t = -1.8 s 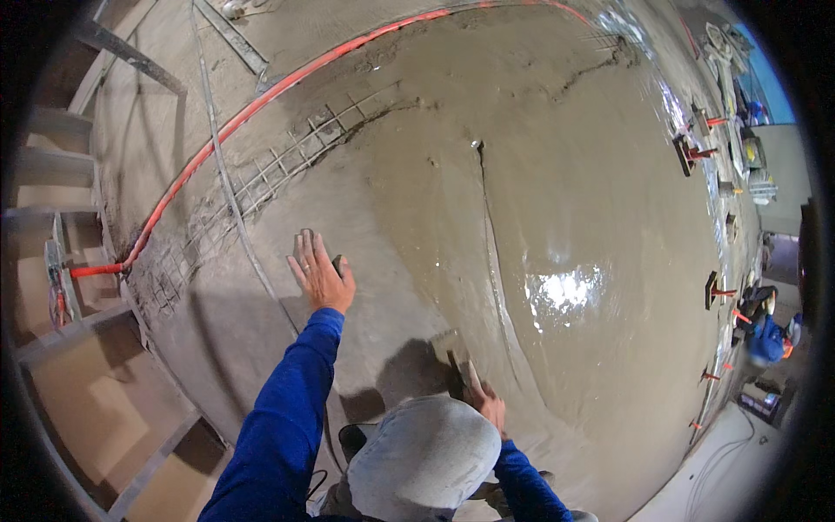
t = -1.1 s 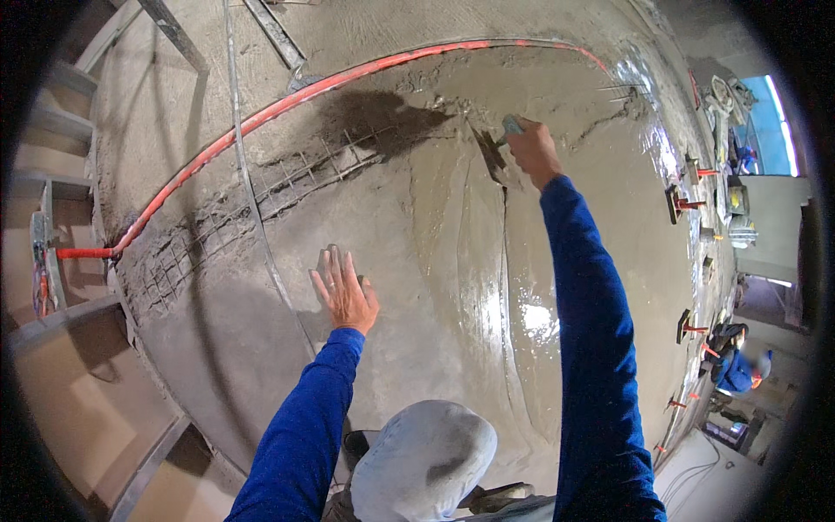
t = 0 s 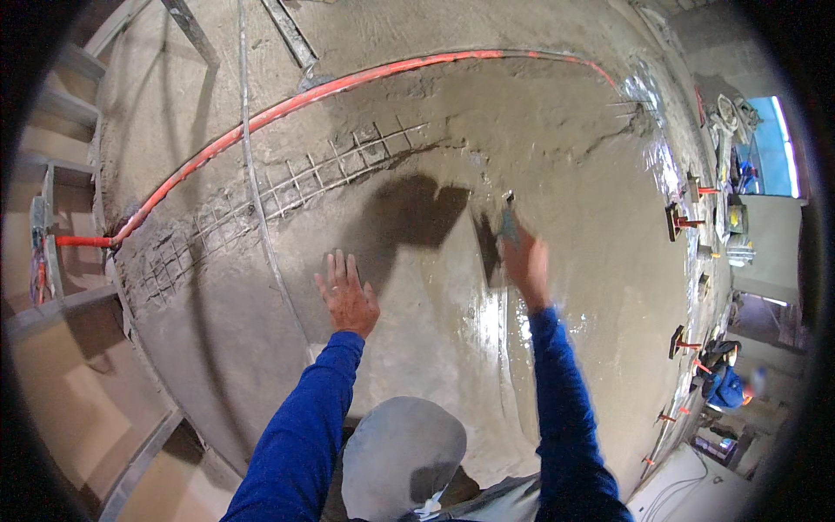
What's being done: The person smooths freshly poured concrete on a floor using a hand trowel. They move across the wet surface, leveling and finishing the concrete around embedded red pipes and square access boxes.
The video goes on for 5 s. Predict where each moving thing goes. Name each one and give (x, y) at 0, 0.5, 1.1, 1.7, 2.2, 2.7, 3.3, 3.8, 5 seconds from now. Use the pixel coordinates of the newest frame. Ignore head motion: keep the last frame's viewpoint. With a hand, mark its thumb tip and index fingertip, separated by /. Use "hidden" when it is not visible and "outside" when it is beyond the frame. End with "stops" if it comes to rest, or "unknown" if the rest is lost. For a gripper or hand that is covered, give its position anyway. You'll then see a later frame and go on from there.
steel trowel with light blue handle: (500, 241) (431, 290) (459, 308) (473, 185) (453, 395) (462, 233) (564, 256) (541, 468) (521, 463)
left hand: (368, 288)/(349, 258) (368, 287)/(350, 257) (367, 290)/(350, 258) (366, 289)/(350, 258) (364, 290)/(348, 258) (360, 285)/(345, 255) (352, 274)/(340, 246) (323, 240)/(305, 216) outside
right hand: (507, 242)/(511, 215) (442, 305)/(449, 269) (466, 323)/(476, 292) (480, 190)/(486, 174) (460, 416)/(468, 391) (464, 243)/(478, 211) (572, 264)/(577, 247) (543, 476)/(548, 471) (525, 473)/(530, 469)

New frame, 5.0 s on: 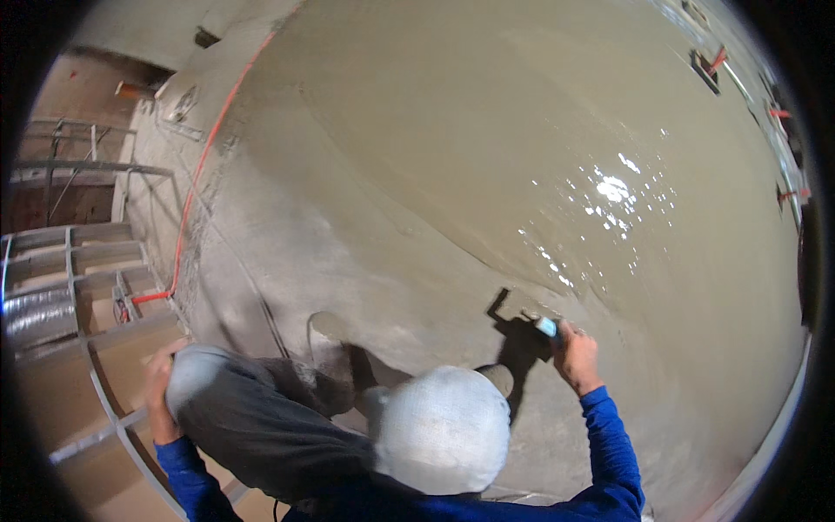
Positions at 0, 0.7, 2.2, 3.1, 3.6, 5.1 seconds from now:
steel trowel with light blue handle: (535, 324) (611, 373) (443, 243) (294, 90) (285, 28) (502, 280)
left hand: (164, 360)/(181, 341) (271, 366)/(299, 315) (238, 189)/(222, 185) (245, 186)/(230, 180) (245, 186)/(229, 178) (237, 182)/(220, 179)
right hand: (554, 341)/(560, 330) (600, 385)/(609, 389) (428, 256)/(442, 261) (286, 99)/(299, 97) (282, 40)/(285, 31) (489, 285)/(500, 292)

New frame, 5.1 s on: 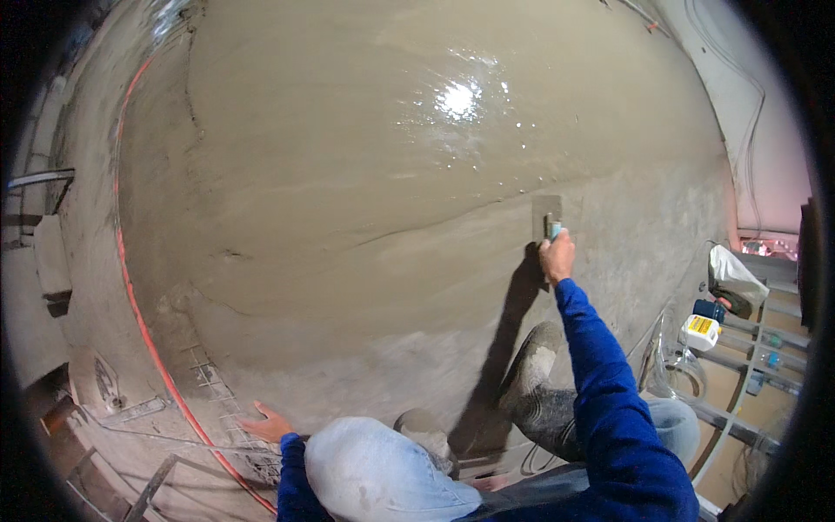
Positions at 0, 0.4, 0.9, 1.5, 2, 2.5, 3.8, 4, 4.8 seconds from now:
steel trowel with light blue handle: (549, 228) (450, 247) (278, 281) (295, 198) (582, 221) (525, 218) (228, 220) (395, 220) (316, 305)
left hand: (253, 401)/(233, 417) (260, 399)/(238, 412) (265, 397)/(241, 410) (260, 395)/(238, 407) (253, 402)/(232, 414) (258, 400)/(236, 415) (269, 397)/(243, 408) unknown
right hand: (546, 240)/(557, 236) (447, 267)/(461, 262) (288, 305)/(295, 295) (307, 227)/(314, 211) (583, 229)/(590, 228) (525, 232)/(536, 229) (243, 236)/(250, 223) (382, 228)/(398, 216) (311, 327)/(323, 315)

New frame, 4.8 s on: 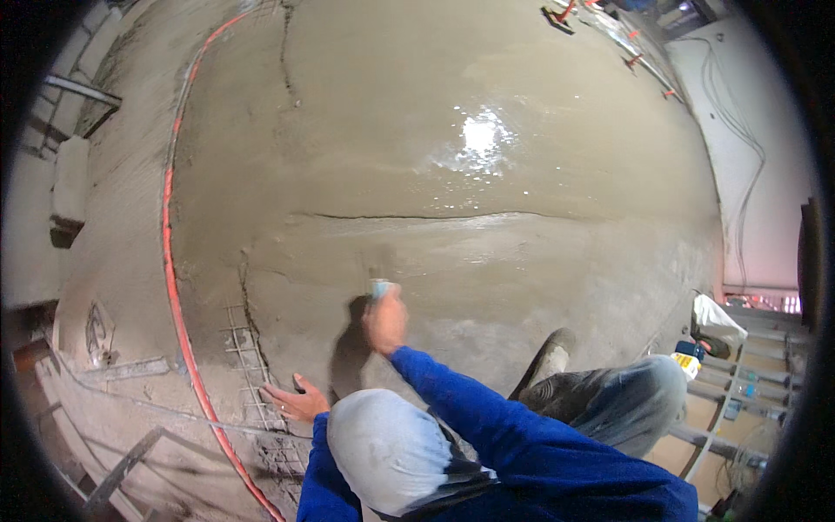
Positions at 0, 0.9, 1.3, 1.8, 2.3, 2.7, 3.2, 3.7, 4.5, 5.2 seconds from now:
steel trowel with light blue handle: (378, 284) (610, 256) (627, 249) (606, 225) (552, 208) (480, 196) (312, 175) (340, 96) (596, 227) (573, 179)
left hand: (293, 375)/(263, 385) (268, 377)/(241, 389) (281, 378)/(244, 372) (497, 445)/(423, 429) (523, 423)/(514, 372) (481, 443)/(489, 377) (345, 445)/(360, 392) (329, 399)/(339, 326) (344, 314)/(307, 281) (405, 362)/(371, 305)
right hand: (370, 304)/(383, 295) (611, 261)/(616, 260) (628, 248)/(628, 252) (605, 224)/(605, 228) (552, 202)/(553, 208) (478, 194)/(481, 200) (305, 171)/(313, 179) (331, 93)/(340, 99) (600, 218)/(601, 223) (578, 174)/(578, 178)

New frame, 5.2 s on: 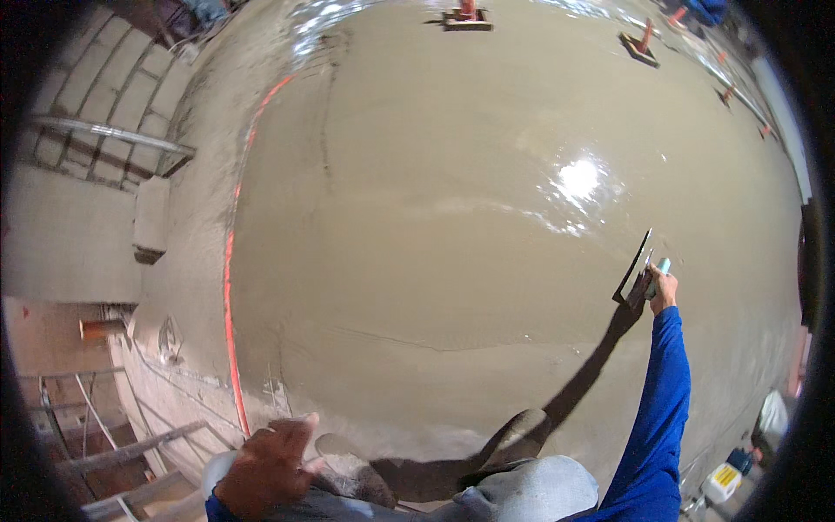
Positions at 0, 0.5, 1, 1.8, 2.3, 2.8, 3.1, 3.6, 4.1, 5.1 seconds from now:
steel trowel with light blue handle: (647, 268) (500, 178) (375, 182) (680, 319) (687, 304) (608, 170) (480, 115) (314, 158) (673, 266) (420, 152)
left hand: (318, 472)/(307, 428) outside outside/(258, 494) (248, 373)/(250, 344) (215, 380)/(216, 371) (214, 415)/(218, 403) (217, 438)/(218, 421) (224, 444)/(224, 423) (226, 410)/(217, 377) (278, 418)/(279, 370)
right hand: (653, 261)/(653, 266) (494, 174)/(501, 181) (373, 180)/(385, 182) (683, 314)/(682, 319) (692, 300)/(690, 303) (610, 164)/(612, 169) (479, 111)/(486, 118) (324, 155)/(333, 154) (678, 257)/(677, 263) (421, 162)/(436, 164)

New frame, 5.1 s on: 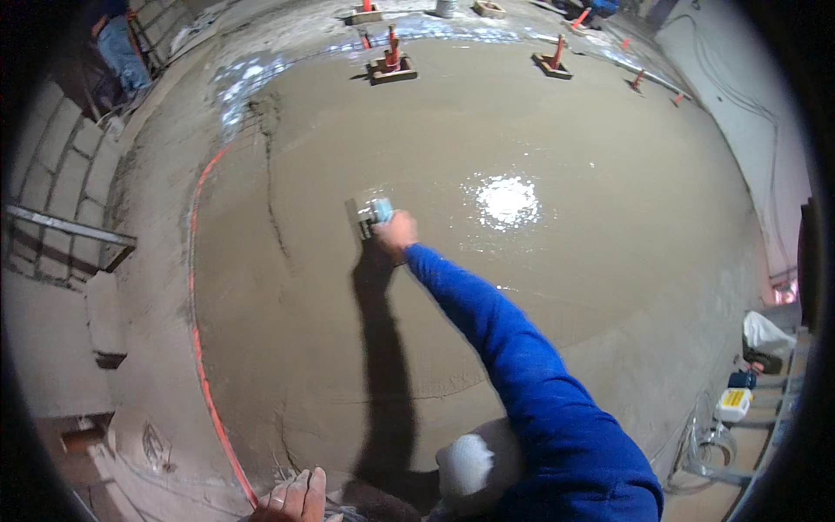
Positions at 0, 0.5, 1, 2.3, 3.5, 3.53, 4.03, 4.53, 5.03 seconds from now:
steel trowel with light blue handle: (372, 218) (306, 254) (617, 213) (463, 138) (626, 216) (627, 220) (571, 157) (341, 156) (518, 187)
left hand: (335, 511)/(321, 467) (306, 458)/(303, 412) (272, 431)/(264, 395) outside outside outside outside outside outside
right hand: (376, 228)/(389, 227) (312, 260)/(319, 255) (614, 217)/(615, 222) (467, 134)/(470, 136) (629, 199)/(628, 212) (632, 205)/(632, 218) (573, 150)/(572, 158) (346, 157)/(355, 153) (524, 188)/(527, 189)

